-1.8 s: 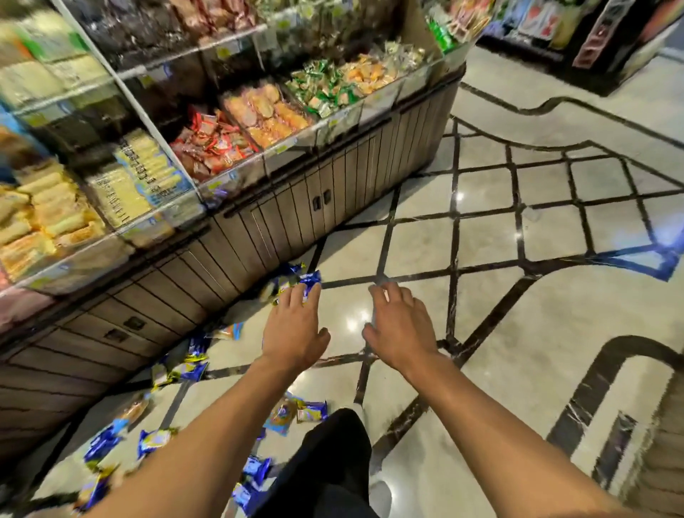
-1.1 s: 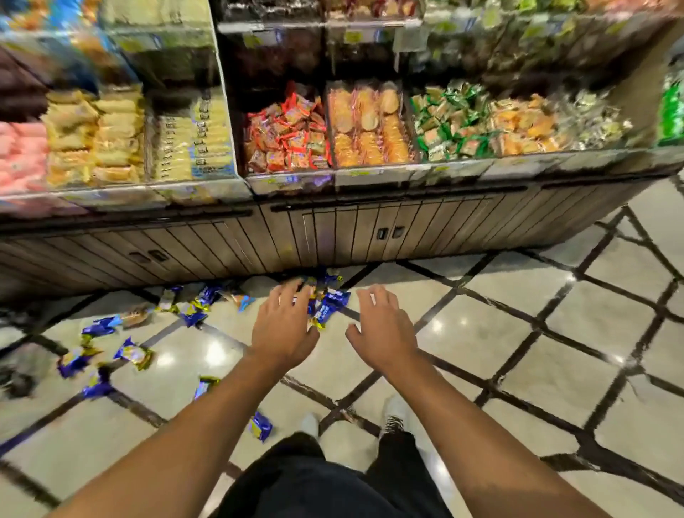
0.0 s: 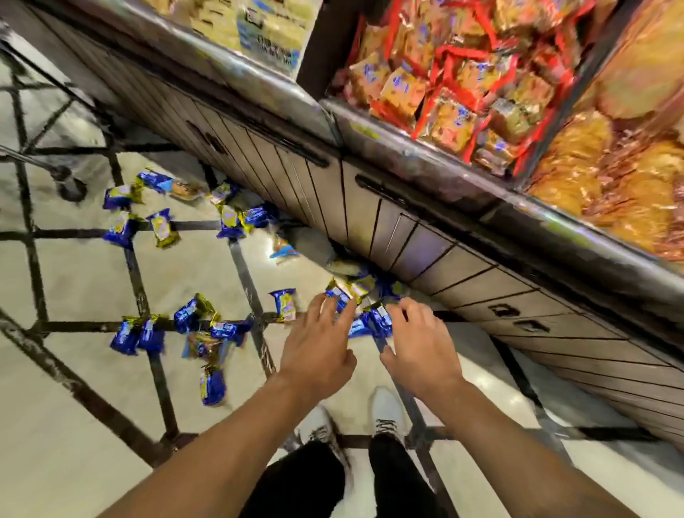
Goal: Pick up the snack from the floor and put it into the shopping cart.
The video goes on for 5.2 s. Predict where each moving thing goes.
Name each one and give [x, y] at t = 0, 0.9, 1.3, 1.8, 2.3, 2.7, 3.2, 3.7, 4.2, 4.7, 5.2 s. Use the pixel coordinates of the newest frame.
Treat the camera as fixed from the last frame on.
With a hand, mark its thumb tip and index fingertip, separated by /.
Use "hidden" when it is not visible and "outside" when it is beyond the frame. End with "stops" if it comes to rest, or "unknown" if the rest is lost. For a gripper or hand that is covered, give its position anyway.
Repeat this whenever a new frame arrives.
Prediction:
blue and gold snack packet: [357, 328] [361, 323] [360, 324] [295, 329] outside outside hidden outside outside outside outside
blue and gold snack packet: [377, 321] [373, 315] [371, 312] [352, 318] [64, 451] outside outside outside outside outside outside
left hand: [350, 347]/[352, 295] [361, 335]/[366, 314] [360, 331]/[357, 310] [310, 334]/[282, 320] outside outside unknown
right hand: [384, 350]/[388, 311] [371, 325]/[374, 301] [373, 320]/[377, 299] [342, 328]/[359, 292] outside/[18, 444] outside outside outside outside outside outside

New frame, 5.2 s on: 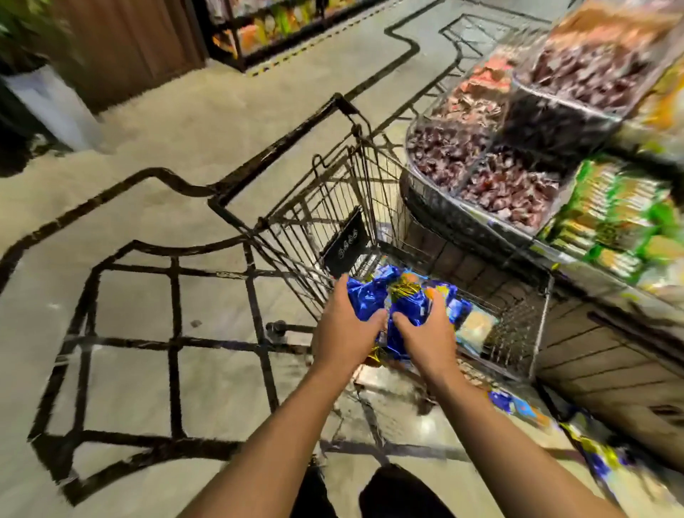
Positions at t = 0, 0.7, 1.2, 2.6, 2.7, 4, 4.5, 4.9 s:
blue and gold snack packet: [368, 301] [479, 264] [469, 299] [467, 311] stops
blue and gold snack packet: [407, 312] [509, 292] [486, 325] [503, 336] stops
left hand: [384, 307]/[344, 271] [495, 266]/[469, 240] [477, 300]/[458, 278] outside outside outside outside outside
right hand: [394, 313]/[417, 286] [507, 283]/[531, 276] [481, 313]/[506, 314] outside outside outside outside outside

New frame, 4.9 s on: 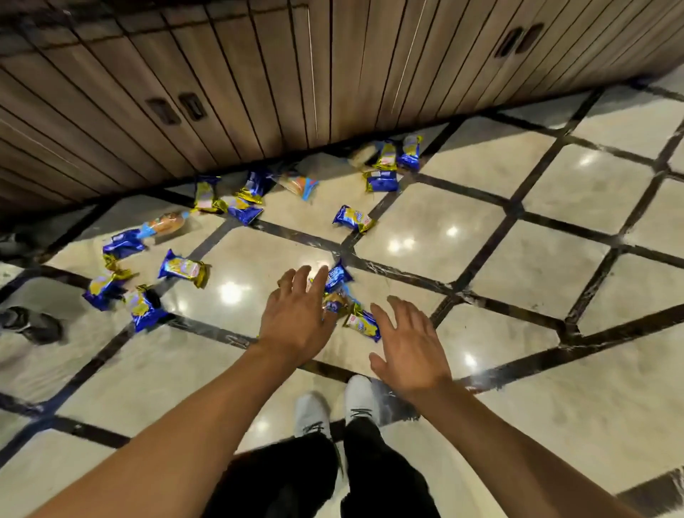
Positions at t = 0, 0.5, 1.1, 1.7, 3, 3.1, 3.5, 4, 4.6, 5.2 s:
bun in clear and light blue wrapper: [338, 302] [338, 302] [340, 302] [298, 290] hidden hidden hidden hidden outside outside
blue and gold snack packet: [363, 324] [363, 324] [360, 320] [363, 288] hidden hidden hidden hidden outside outside
left hand: [334, 306]/[322, 263] [346, 313]/[345, 288] [343, 314]/[334, 285] [320, 302]/[279, 282] unknown
right hand: [369, 354]/[372, 305] [360, 336]/[353, 308] [359, 329]/[360, 300] [345, 309]/[367, 257] unknown

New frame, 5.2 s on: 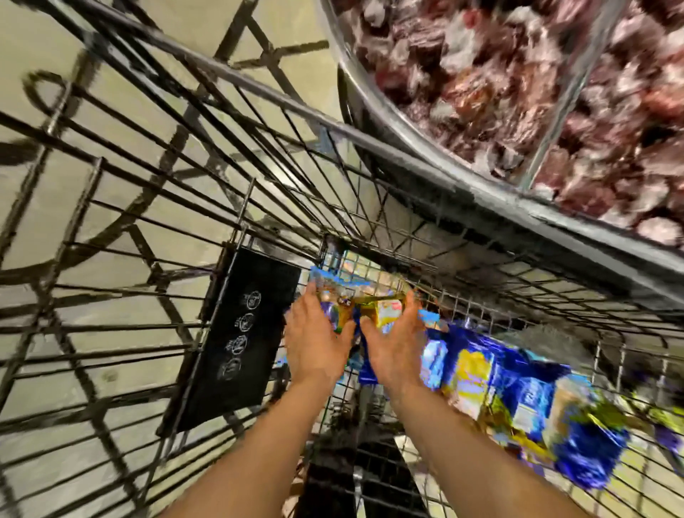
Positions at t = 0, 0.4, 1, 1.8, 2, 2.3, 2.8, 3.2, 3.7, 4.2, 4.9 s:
bun in clear and light blue wrapper: [336, 303] [334, 302] [320, 315] stops
blue and gold snack packet: [384, 318] [376, 317] [370, 326] [363, 339] stops
left hand: [351, 320]/[307, 284] [343, 321]/[313, 282] [549, 502]/[550, 380] unknown
right hand: [362, 316]/[411, 295] [359, 317]/[409, 301] outside unknown

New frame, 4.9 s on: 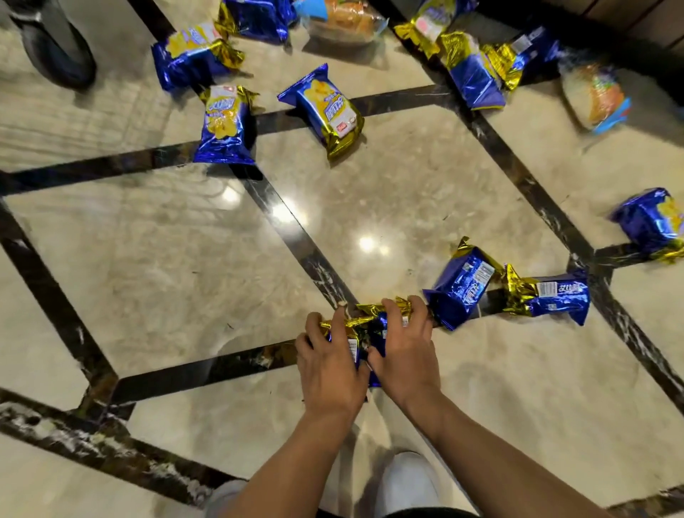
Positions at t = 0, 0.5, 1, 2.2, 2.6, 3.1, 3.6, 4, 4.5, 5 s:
blue and gold snack packet: [382, 332] [388, 332] hidden hidden hidden hidden hidden hidden hidden outside
left hand: [367, 354]/[337, 308] [345, 361]/[319, 314] unknown
right hand: [373, 352]/[386, 303] [387, 341]/[398, 294] unknown

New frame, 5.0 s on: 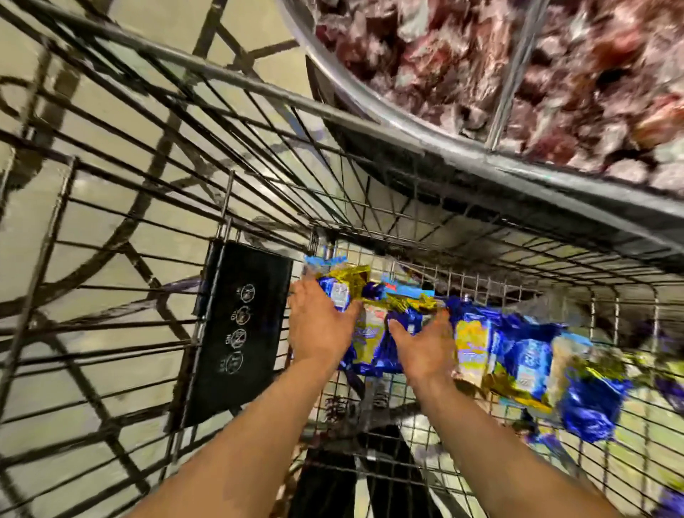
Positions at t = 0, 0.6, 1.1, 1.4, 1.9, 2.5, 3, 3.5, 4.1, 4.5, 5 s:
blue and gold snack packet: [339, 299] [334, 304] [332, 315] [332, 315] [332, 315] hidden hidden hidden hidden hidden hidden
blue and gold snack packet: [411, 324] [429, 333] [421, 340] [416, 345] [416, 345] hidden hidden hidden hidden hidden hidden
left hand: [357, 300]/[308, 273] [347, 333]/[307, 297] outside outside unknown
right hand: [392, 316]/[436, 311] [408, 343]/[453, 317] outside outside unknown

